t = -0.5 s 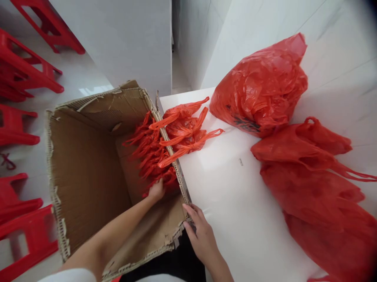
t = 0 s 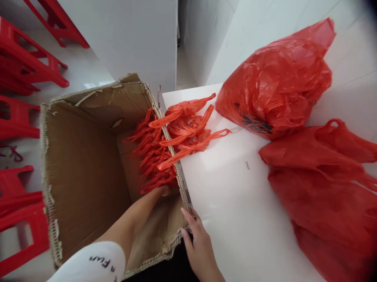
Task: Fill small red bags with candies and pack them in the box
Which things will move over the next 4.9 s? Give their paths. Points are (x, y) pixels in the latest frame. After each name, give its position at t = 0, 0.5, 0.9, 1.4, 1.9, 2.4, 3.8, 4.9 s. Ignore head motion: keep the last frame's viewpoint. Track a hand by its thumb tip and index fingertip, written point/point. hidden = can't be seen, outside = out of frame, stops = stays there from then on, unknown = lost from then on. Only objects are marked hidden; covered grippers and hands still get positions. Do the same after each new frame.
small knotted red bag: (193, 145) (193, 145) (201, 143) (152, 223) (161, 209) (167, 198) hidden hidden
small knotted red bag: (187, 128) (187, 128) (187, 128) (187, 128) (187, 128) (194, 125) (172, 192) (168, 201)
small knotted red bag: (183, 110) (183, 110) (183, 110) (183, 110) (183, 110) (183, 110) (183, 110) (180, 98)

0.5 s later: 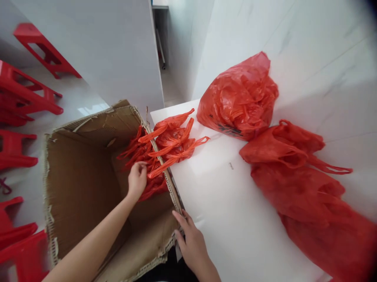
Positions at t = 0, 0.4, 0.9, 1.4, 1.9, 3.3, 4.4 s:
small knotted red bag: (180, 152) (185, 152) (146, 227) (154, 215) (160, 205) hidden hidden
small knotted red bag: (174, 138) (174, 138) (174, 138) (174, 138) (178, 137) (167, 201) (161, 207)
small knotted red bag: (170, 125) (170, 125) (170, 125) (170, 125) (170, 125) (170, 125) (164, 116)
left hand: (149, 166)/(150, 163) (186, 161)/(186, 159) (147, 218)/(152, 219) unknown

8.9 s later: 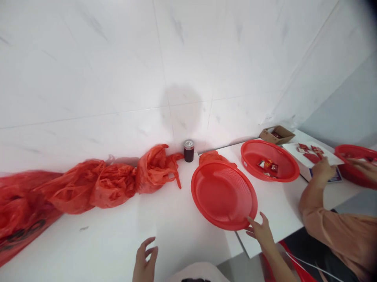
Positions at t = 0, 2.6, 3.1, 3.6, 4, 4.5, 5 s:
red plastic basket: (224, 195) (233, 141) (253, 141) (265, 153) stops
red plastic basket: (270, 161) hidden (241, 196) (245, 194) stops
small red plastic bag: (214, 159) (214, 159) (214, 159) (210, 182) (205, 204) (187, 207) (194, 227)
left hand: (155, 245)/(153, 241) (210, 158)/(211, 162) (244, 148)/(243, 150) (236, 160)/(235, 157) (202, 238)/(194, 225) (164, 238)/(164, 236) (173, 223)/(171, 228)

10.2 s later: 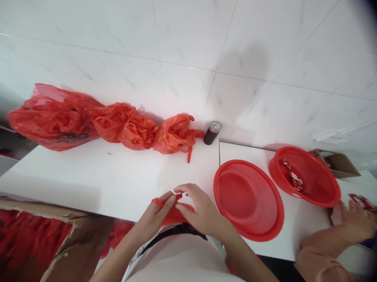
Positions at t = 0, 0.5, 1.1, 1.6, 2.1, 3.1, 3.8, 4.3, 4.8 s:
small red plastic bag: (175, 211) (169, 207) (178, 207) (170, 208) (171, 213) (165, 217) (167, 200) (114, 184) (71, 182)
left hand: (176, 197)/(178, 206) (169, 214)/(177, 218) (161, 204)/(169, 207) (166, 219)/(178, 215) (159, 205)/(165, 198) (135, 211)/(135, 226) (160, 202)/(161, 193) (108, 183)/(104, 183) (148, 186)/(149, 184)
right hand: (179, 208)/(172, 198) (180, 198)/(170, 191) (191, 191)/(197, 198) (179, 214)/(186, 204) (189, 210)/(189, 206) (188, 209)/(195, 209) (189, 199)/(191, 192) (203, 204)/(204, 203) (204, 195)/(204, 197)

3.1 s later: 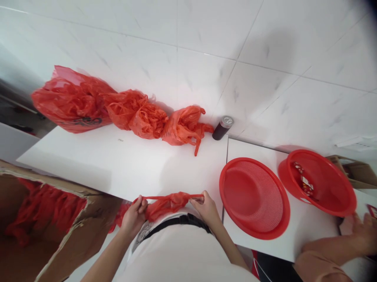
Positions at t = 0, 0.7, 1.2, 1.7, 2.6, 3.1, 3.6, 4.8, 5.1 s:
small red plastic bag: (170, 204) (173, 188) (123, 168) (85, 162) stops
small red plastic bag: (201, 132) (201, 132) (201, 132) (201, 132) (207, 142) (194, 179) (178, 181) (196, 177) (198, 175)
left hand: (144, 195)/(143, 209) (167, 190)/(168, 182) (119, 166)/(115, 167) (155, 173)/(156, 172) (178, 174)/(177, 168) (185, 176)/(191, 176) (147, 171)/(150, 172) (169, 181)/(177, 172) (188, 179)/(189, 177)
right hand: (193, 199)/(200, 200) (195, 190)/(197, 184) (209, 196)/(209, 196) (211, 188)/(209, 190) (216, 145)/(217, 145) (195, 179)/(194, 172) (206, 186)/(207, 190) (213, 190)/(218, 169) (208, 189)/(209, 167)

